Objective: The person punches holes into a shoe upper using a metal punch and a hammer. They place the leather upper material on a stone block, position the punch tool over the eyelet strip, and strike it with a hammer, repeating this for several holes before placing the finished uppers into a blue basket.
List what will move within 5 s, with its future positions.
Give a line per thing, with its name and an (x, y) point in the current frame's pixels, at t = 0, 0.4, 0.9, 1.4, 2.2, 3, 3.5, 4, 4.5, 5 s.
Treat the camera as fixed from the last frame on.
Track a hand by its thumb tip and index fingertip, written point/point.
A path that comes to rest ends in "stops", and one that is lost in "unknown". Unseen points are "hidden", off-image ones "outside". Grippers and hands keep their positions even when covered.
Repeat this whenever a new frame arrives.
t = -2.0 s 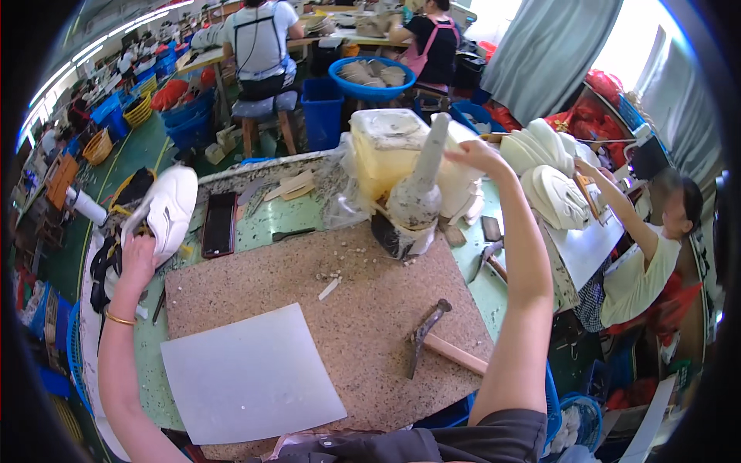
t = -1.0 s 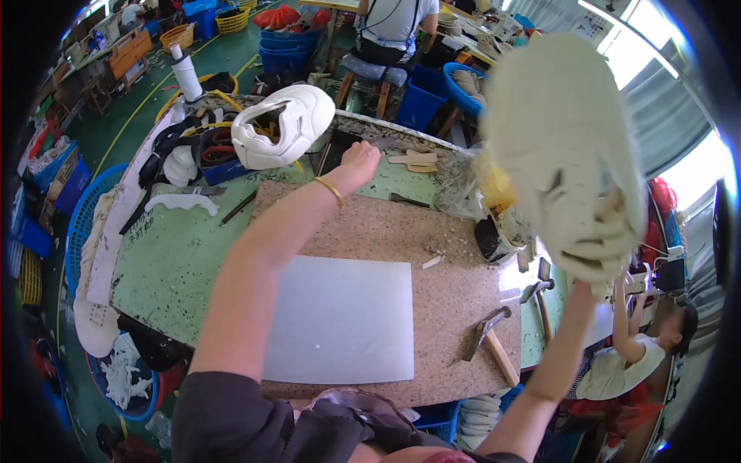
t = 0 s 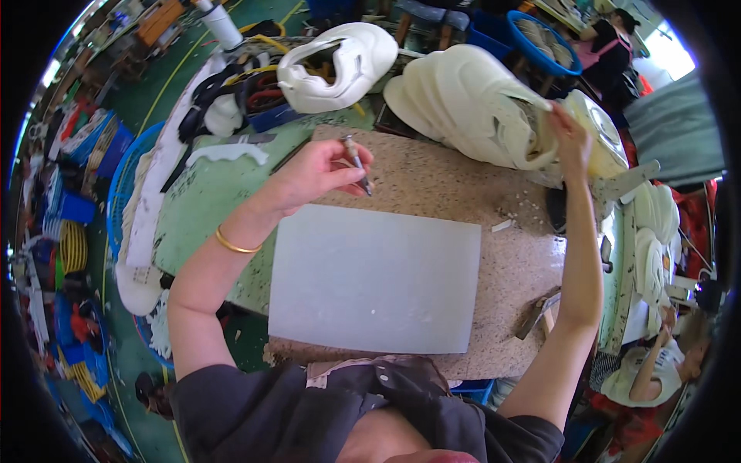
white sneaker: (338, 67) (338, 67) (338, 67) (298, 40) (214, 92) (209, 96) stops
cream shoe upper: (498, 106) (531, 181) (461, 291) (432, 292) stops
stack of cream shoe uppers: (442, 104) (413, 105) stops
metal hole punch: (358, 166) (370, 146) hidden hidden (352, 114) stops
red-handled scissors with yellow strap: (266, 90) (266, 90) (266, 90) (270, 85) (275, 78) (284, 58) (290, 56) (288, 50) (293, 41) (296, 45)
left hand: (357, 171)/(362, 164) (366, 156)/(372, 146) (358, 125)/(359, 120) (295, 63)/(288, 25) (212, 115)/(207, 94) (260, 109)/(269, 97) (264, 102)/(268, 96) (276, 96)/(276, 87) (306, 72)/(306, 66) (270, 92)/(274, 89)
right hand: (547, 114)/(545, 101) (596, 193)/(596, 171) (533, 276)/(522, 260) (450, 186)/(429, 169) (315, 66)/(311, 58) (322, 60)/(321, 55) (331, 60)/(329, 54) (328, 56)/(329, 51) stops

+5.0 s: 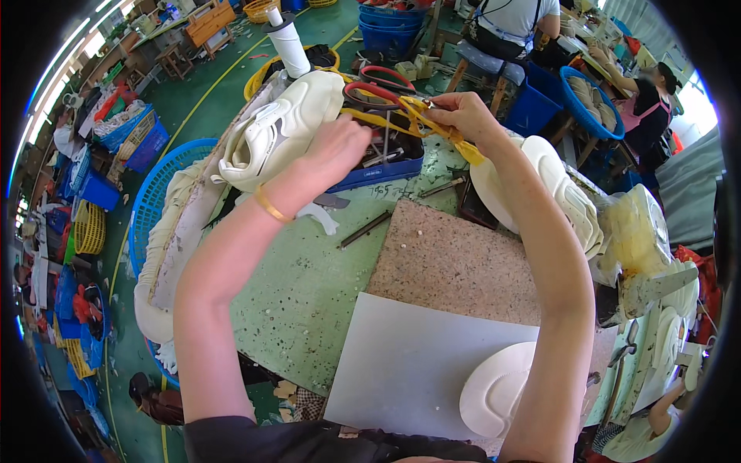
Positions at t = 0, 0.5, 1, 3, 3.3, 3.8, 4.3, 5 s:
metal hole punch: (442, 188) (442, 188) hidden (488, 294) (486, 335) (489, 345) (488, 351) (506, 362)
hammer with light wooden handle: hidden hidden hidden (527, 386) (537, 427) (515, 462) (497, 441) (564, 439)
red-handled scissors with yellow strap: (391, 94) (368, 116) (371, 126) stops
left hand: (352, 142)/(356, 138) (345, 152)/(338, 146) (330, 148)/(327, 146) (503, 335)/(499, 333) (510, 374)/(508, 371) (506, 382)/(506, 373) (503, 388)/(503, 383) (501, 396)/(505, 387)
right hand: (425, 113)/(424, 108) (407, 131)/(404, 119) (430, 179)/(420, 172) (523, 411)/(536, 411) (526, 449)/(538, 442) (501, 462)/(507, 458) (481, 458)/(489, 449) (535, 460)/(549, 445)

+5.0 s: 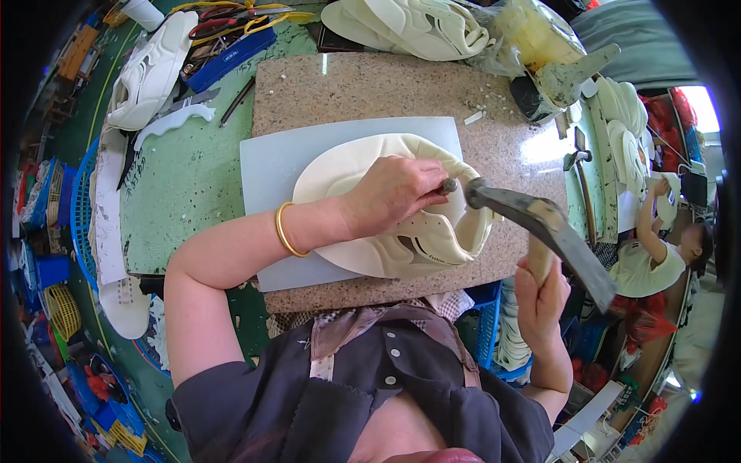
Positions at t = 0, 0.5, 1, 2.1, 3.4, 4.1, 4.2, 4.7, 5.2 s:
metal hole punch: (446, 186) (422, 162) (436, 179) (397, 169) (372, 159) (428, 196) (438, 201) (415, 192) (405, 196)
hammer with light wooden handle: (542, 228) (550, 214) (516, 203) (671, 239) (492, 278) (486, 256) (594, 251) (480, 260) (477, 260)
left hand: (441, 200)/(439, 189) (430, 175)/(425, 171) (423, 187)/(420, 178) (403, 183)/(397, 177) (382, 169)/(374, 167) (435, 205)/(432, 201) (438, 213)/(436, 206) (423, 200)/(421, 201) (416, 200)/(412, 202)
right hand: (523, 269)/(531, 247) (522, 261)/(530, 250) (518, 255)/(523, 242) (619, 265)/(592, 237) (493, 300)/(497, 289) (490, 290)/(491, 275) (548, 290)/(544, 279) (481, 291)/(484, 275) (478, 298)/(484, 281)

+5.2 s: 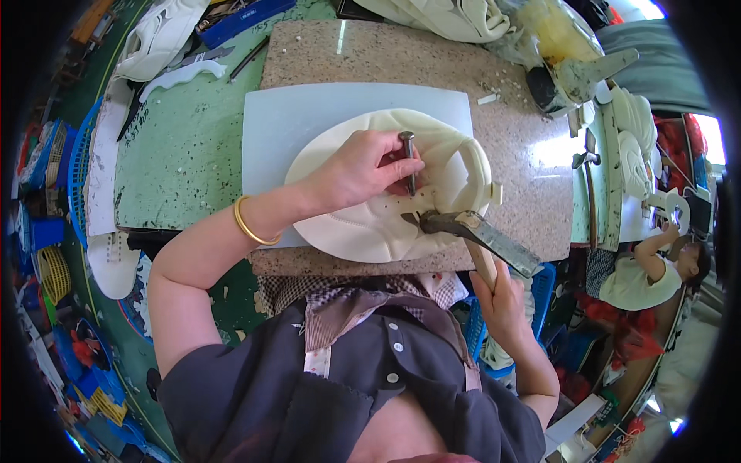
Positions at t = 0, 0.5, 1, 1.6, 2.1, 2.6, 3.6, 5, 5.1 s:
cream shoe upper: (449, 17) (449, 17) (449, 17) (449, 17) (449, 17) (449, 17) outside outside outside
metal hole punch: (409, 162) (436, 195) (392, 173) (423, 195) (383, 177) (371, 166) outside outside outside
hammer with light wooden handle: (478, 240) (550, 233) (677, 244) (571, 245) hidden (532, 149) (609, 164) (593, 142) (593, 142)
hammer with dark wooden handle: (588, 170) (588, 170) (588, 170) (588, 170) (588, 170) (588, 170) (588, 170) (634, 215) (637, 220)
left hand: (420, 167)/(415, 169) (427, 198)/(423, 188) (400, 183)/(397, 182) (414, 204)/(416, 185) (389, 189)/(385, 189) (382, 168)/(380, 174) outside outside outside
right hand: (476, 280)/(483, 263) (538, 290)/(534, 274) (586, 278)/(572, 272) (523, 278)/(524, 274) (671, 295)/(653, 276) (486, 204)/(514, 184) (601, 186)/(604, 194) (612, 235)/(604, 241) (612, 247)/(603, 252)

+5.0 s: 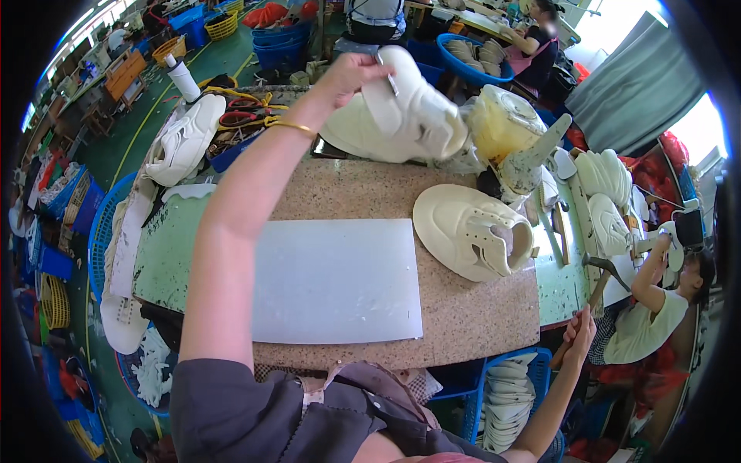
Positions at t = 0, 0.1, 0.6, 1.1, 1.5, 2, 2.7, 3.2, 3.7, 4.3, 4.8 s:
cream shoe upper: (413, 106) (416, 95) (341, 257) (356, 293) stops
metal hole punch: (387, 74) (371, 65) (249, 210) (433, 227) (360, 259) (389, 255) (392, 270) (405, 275) (383, 261) (371, 257) (359, 253)
hammer with dark wooden handle: (603, 279) (605, 284) (535, 264) (444, 319) (470, 303) (447, 316) (480, 304) (600, 335) (535, 267) (547, 250) (564, 236)
left hand: (393, 69)/(392, 73) (373, 59)/(380, 65) (264, 207)/(268, 209) (431, 237)/(431, 237) (366, 272)/(361, 267) (394, 263)/(396, 264) (394, 283)/(398, 278) (401, 284)/(403, 277) (387, 272)/(388, 269) (374, 270)/(373, 267) (363, 264)/(362, 263)
right hand: (588, 306)/(581, 314) (588, 318)/(579, 325) (512, 328)/(506, 331) (456, 371)/(468, 367) (470, 353)/(477, 350) (452, 367)/(463, 365) (465, 367)/(475, 361) (489, 352)/(496, 351) (496, 338)/(498, 342) (495, 330)/(495, 333) (503, 315)/(495, 325)

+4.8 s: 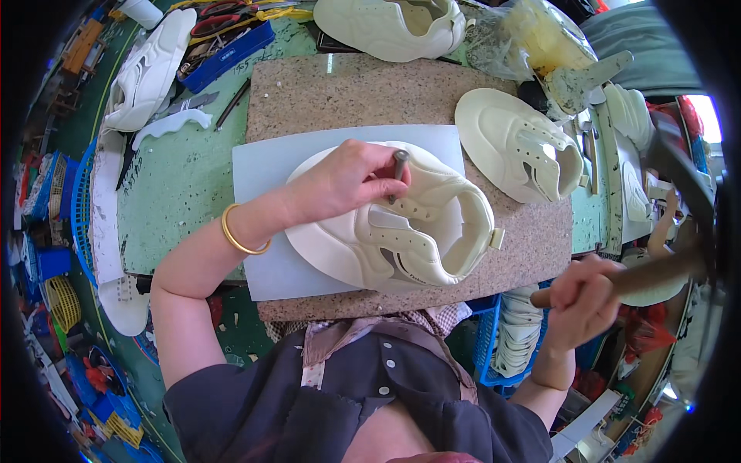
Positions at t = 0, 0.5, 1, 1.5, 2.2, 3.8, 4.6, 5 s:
metal hole punch: (397, 175) (377, 166) (373, 164) (404, 192) (430, 218) (424, 250) (369, 221) (397, 254)
hammer with dark wooden handle: (695, 237) (666, 188) (511, 206) (475, 284) (667, 292) (501, 281) (460, 276) (481, 269)
left hand: (405, 190)/(402, 187) (390, 175)/(386, 175) (386, 175)/(380, 174) (411, 206)/(413, 201) (436, 236)/(431, 225) (415, 246)/(407, 233) (380, 224)/(379, 226) (395, 266)/(383, 249)
right hand: (578, 269)/(567, 277) (577, 265)/(568, 266) (507, 287)/(519, 285) (473, 320)/(474, 310) (564, 321)/(561, 319) (498, 332)/(505, 325) (464, 321)/(476, 322) (486, 325)/(492, 327)

